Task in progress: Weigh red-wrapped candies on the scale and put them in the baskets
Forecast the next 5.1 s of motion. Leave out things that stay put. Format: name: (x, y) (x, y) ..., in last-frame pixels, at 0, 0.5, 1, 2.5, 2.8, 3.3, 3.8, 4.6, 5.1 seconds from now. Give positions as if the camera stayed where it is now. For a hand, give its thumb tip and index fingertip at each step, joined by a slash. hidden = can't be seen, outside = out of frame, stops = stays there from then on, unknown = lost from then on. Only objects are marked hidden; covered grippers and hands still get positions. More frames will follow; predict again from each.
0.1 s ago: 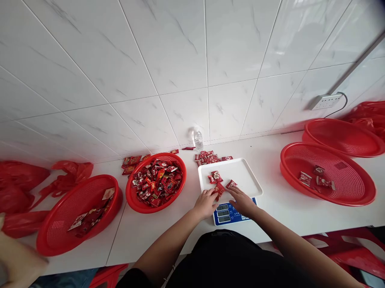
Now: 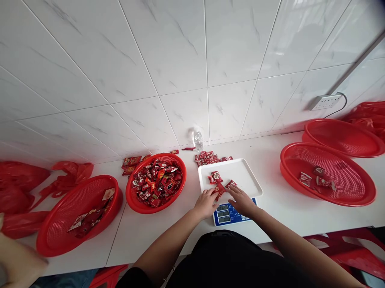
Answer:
red candy packet with white picture: (217, 177) (217, 177) (217, 177) (225, 176) (226, 180) stops
left hand: (219, 205)/(220, 193) (217, 195)/(216, 182) (219, 201)/(218, 187) (219, 203)/(218, 189) (219, 201)/(218, 188) (222, 203)/(218, 189) (219, 199)/(217, 187) (173, 192)/(169, 186) (175, 193)/(170, 188)
right hand: (230, 200)/(224, 189) (222, 205)/(217, 193) (224, 205)/(218, 194) (223, 188)/(222, 181) (232, 195)/(226, 184) (234, 193)/(228, 187) (232, 192)/(227, 184) (231, 193)/(227, 187) (231, 195)/(226, 189)

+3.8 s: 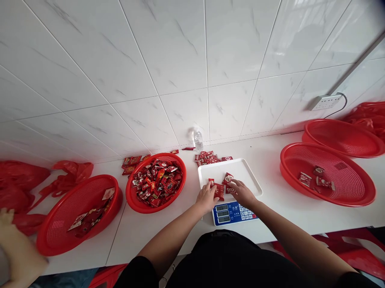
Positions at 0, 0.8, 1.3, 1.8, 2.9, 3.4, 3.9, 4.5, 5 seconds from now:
dark red candy packet with white lettering: (230, 190) (229, 190) (229, 190) (229, 190) (229, 190) (229, 190) (229, 190) (219, 196) (211, 197)
orange-red candy with yellow label: hidden hidden hidden hidden (180, 185) (219, 182) (213, 176) stops
left hand: (218, 198)/(217, 187) (173, 192)/(169, 186) (175, 192)/(170, 188) unknown
right hand: (232, 191)/(227, 184) (231, 193)/(227, 187) (231, 195)/(226, 189) (231, 196)/(225, 192) (233, 198)/(227, 192) (235, 199)/(229, 192) (231, 198)/(226, 190) (223, 198)/(221, 197) (222, 193)/(218, 187)

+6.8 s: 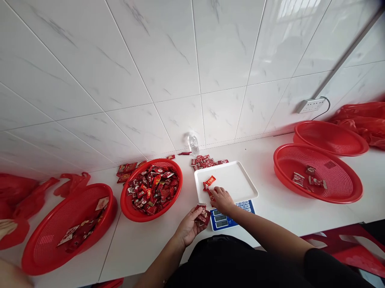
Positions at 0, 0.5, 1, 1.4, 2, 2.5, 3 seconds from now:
dark red candy packet with white lettering: (201, 220) (198, 219) (193, 227) (211, 218) (223, 210) (226, 209) (230, 212)
red candy packet with white picture: (203, 214) (200, 214) (195, 222) (214, 213) (226, 203) (229, 203) (232, 207)
large plain red candy packet: (212, 196) (215, 190) (212, 189) (219, 189) stops
left hand: (202, 209)/(203, 207) (200, 209)/(200, 208) (195, 215)/(195, 215) (213, 208)/(213, 209) (228, 203)/(227, 202) (229, 198)/(229, 202) (234, 214)/(235, 206)
right hand: (213, 202)/(209, 191) (215, 195)/(211, 185) (203, 198)/(201, 188) (243, 207)/(239, 201) (268, 194)/(263, 190) (263, 191)/(258, 188) (235, 213)/(229, 203)

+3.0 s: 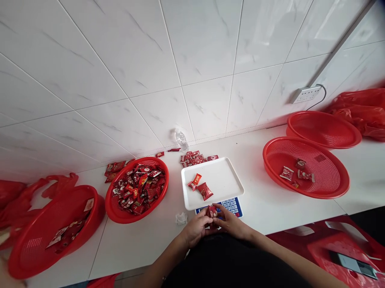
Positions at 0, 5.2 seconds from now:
left hand: (214, 219)/(216, 209) (153, 206)/(165, 199)

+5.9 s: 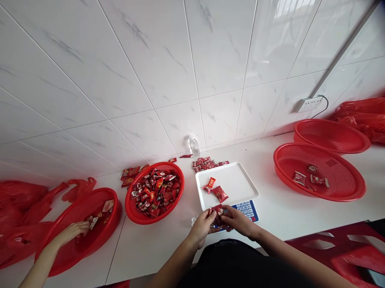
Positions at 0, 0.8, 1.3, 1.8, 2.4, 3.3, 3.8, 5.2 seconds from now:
red candy packet with white picture: (219, 211) (220, 213) (223, 217) (231, 212) stops
left hand: (216, 210)/(220, 212) (218, 214)/(222, 213) (217, 214)/(219, 214) (225, 221)/(227, 221) (226, 223)/(225, 223) (226, 224)/(224, 223) (227, 226)/(226, 224) (228, 222)/(228, 222)
right hand: (221, 216)/(217, 209) (223, 217)/(220, 216) (223, 216)/(221, 217) (223, 216)/(228, 217) (223, 214)/(225, 218) (221, 215)/(227, 219) (223, 217)/(228, 221) (227, 212)/(231, 217)

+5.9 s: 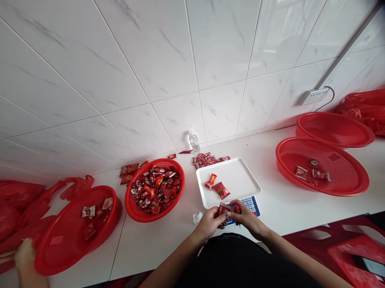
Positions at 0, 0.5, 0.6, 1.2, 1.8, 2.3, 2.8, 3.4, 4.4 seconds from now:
dark red candy packet with white lettering: (223, 212) (221, 211) (222, 211) (229, 214) (229, 215) (228, 214) (229, 214) (229, 189) (234, 174)
red candy packet with white picture: (233, 210) (225, 208) (226, 208) (238, 214) (237, 215) (237, 215) (238, 215) (237, 190) (232, 167)
left hand: (228, 215)/(228, 214) (226, 211)/(228, 208) (225, 208)/(228, 208) (233, 204)/(234, 205) (233, 206)/(234, 207) (233, 206)/(234, 207) (233, 205)/(234, 205) (234, 181)/(232, 182) (229, 182)/(226, 173)
right hand: (228, 212)/(229, 208) (227, 214)/(222, 206) (228, 215)/(222, 206) (257, 184)/(252, 182) (249, 193)/(244, 191) (249, 193)/(244, 191) (250, 191)/(246, 189) (273, 172)/(278, 167) (262, 151)/(260, 144)

